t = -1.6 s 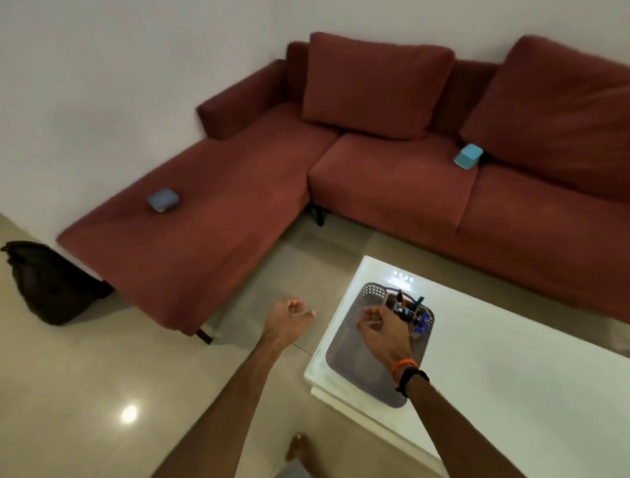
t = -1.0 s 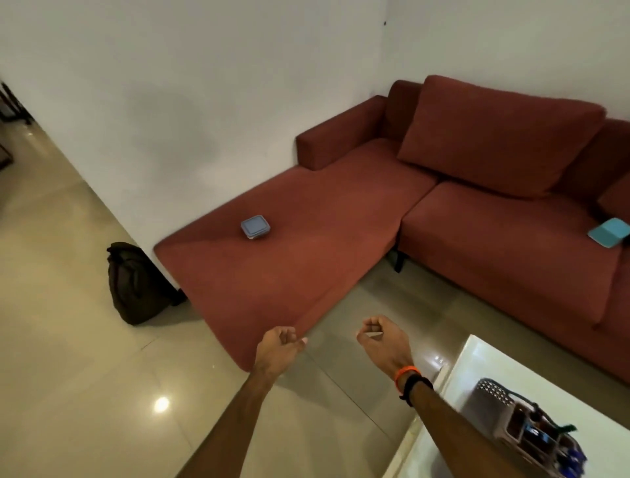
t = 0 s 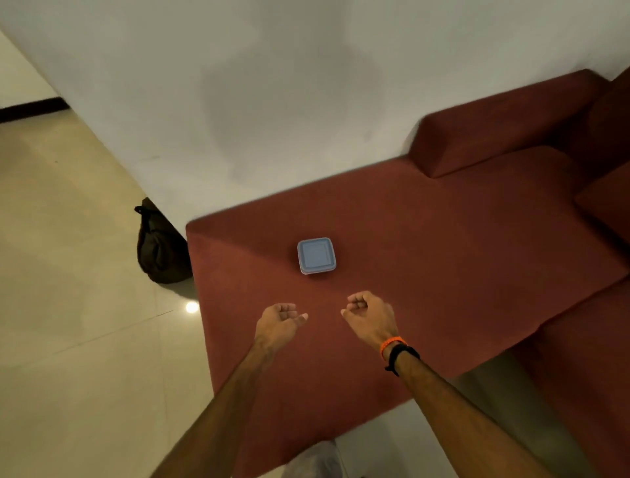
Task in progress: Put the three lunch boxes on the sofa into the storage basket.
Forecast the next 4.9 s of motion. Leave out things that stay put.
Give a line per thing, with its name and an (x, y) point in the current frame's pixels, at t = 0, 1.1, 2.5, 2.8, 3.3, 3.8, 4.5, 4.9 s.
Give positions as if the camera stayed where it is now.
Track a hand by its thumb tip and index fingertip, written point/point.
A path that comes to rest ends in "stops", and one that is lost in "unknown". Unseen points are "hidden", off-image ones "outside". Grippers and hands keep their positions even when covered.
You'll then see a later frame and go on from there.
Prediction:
grey-blue square lunch box: (316, 256) (323, 251) outside outside outside outside outside outside
left hand: (306, 314)/(295, 310) (311, 259)/(299, 255) outside outside outside outside outside outside
right hand: (342, 311)/(347, 303) (337, 252)/(344, 253) outside outside outside outside outside outside

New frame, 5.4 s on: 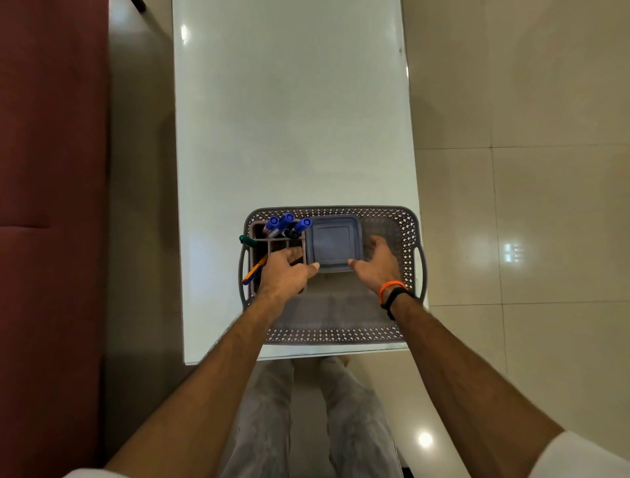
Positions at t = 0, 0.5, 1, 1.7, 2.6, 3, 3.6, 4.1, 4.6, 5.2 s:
turquoise lunch box with white lid: outside outside outside outside outside outside outside outside outside (299, 470)
left hand: (317, 263)/(299, 248) (260, 303)/(234, 279) outside outside outside outside outside outside outside outside/(198, 418)
right hand: (350, 260)/(371, 237) (319, 289)/(333, 260) outside outside outside outside outside outside outside outside/(337, 473)

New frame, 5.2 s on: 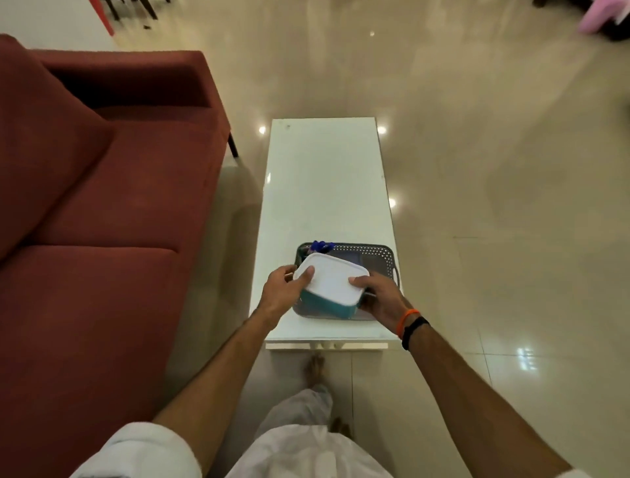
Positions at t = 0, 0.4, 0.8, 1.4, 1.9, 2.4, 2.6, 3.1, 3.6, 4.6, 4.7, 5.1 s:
turquoise lunch box with white lid: (332, 284) (360, 278) (356, 290) (351, 299) (349, 301) (348, 293) stops
left hand: (314, 269)/(297, 268) (336, 276)/(336, 270) (334, 290)/(334, 286) (337, 300)/(333, 294) (338, 297)/(334, 296) (336, 287)/(334, 288) (340, 278)/(335, 278) (395, 256)/(375, 253) (458, 217)/(442, 218) (434, 110)/(424, 117) (426, 114)/(418, 120) (394, 156)/(388, 160)
right hand: (349, 284)/(345, 277) (379, 269)/(377, 272) (372, 282)/(374, 284) (368, 292)/(367, 289) (365, 297)/(361, 291) (361, 289)/(369, 284) (365, 281)/(375, 274) (415, 256)/(413, 244) (495, 204)/(488, 195) (453, 103)/(449, 103) (445, 106)/(441, 107) (403, 153)/(402, 153)

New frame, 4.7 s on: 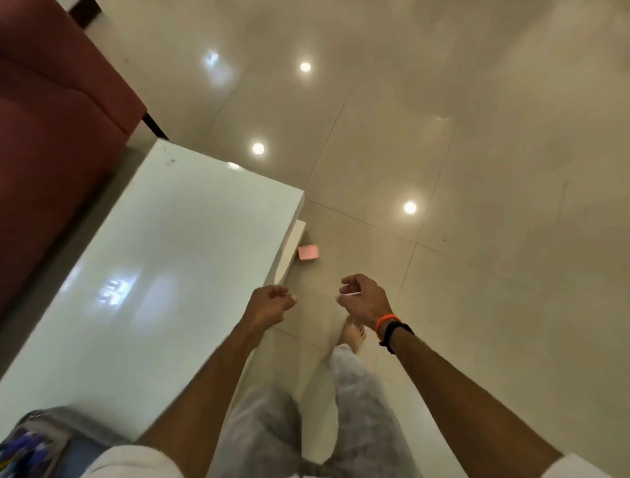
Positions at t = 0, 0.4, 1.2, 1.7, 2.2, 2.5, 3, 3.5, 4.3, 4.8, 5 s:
small pink lunch box: (308, 252) (308, 252) (307, 248) (316, 243) (272, 287) (186, 409) outside outside outside outside outside
left hand: (296, 297)/(289, 291) (310, 260)/(305, 258) (309, 251)/(302, 249) (317, 248)/(313, 246) (253, 302)/(252, 297) (167, 436)/(169, 425) outside outside outside outside outside
right hand: (340, 296)/(343, 282) (327, 260)/(330, 256) (313, 252)/(317, 244) (325, 246)/(329, 237) (292, 289)/(295, 271) (209, 403)/(209, 379) outside outside outside outside outside

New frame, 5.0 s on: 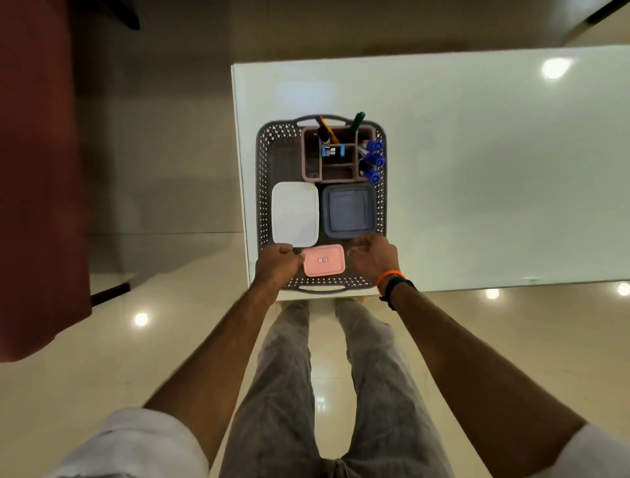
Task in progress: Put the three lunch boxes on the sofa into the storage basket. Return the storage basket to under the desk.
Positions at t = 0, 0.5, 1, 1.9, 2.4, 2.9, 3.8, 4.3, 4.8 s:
grey-blue square lunch box: (349, 210) (349, 210) (349, 220) (376, 366) outside outside (364, 319) (359, 294) (359, 266)
turquoise lunch box with white lid: (295, 214) (295, 214) (294, 223) (291, 384) outside outside (331, 326) (326, 299) (327, 270)
small pink lunch box: (324, 260) (324, 260) (323, 270) (340, 470) outside outside (351, 357) (345, 331) (345, 299)
grey perforated storage basket: (322, 204) (322, 204) (323, 219) (336, 368) outside outside (349, 322) (344, 296) (343, 266)
left hand: (303, 256)/(299, 259) (269, 221)/(265, 214) (255, 231)/(265, 220) (231, 405)/(253, 385) outside outside (309, 331)/(316, 325) (305, 304)/(310, 301) (311, 276)/(309, 266)
right hand: (355, 251)/(352, 245) (378, 217)/(387, 209) (387, 222)/(378, 213) (436, 381)/(419, 356) outside outside (388, 322)/(383, 319) (381, 296)/(375, 292) (376, 265)/(378, 259)

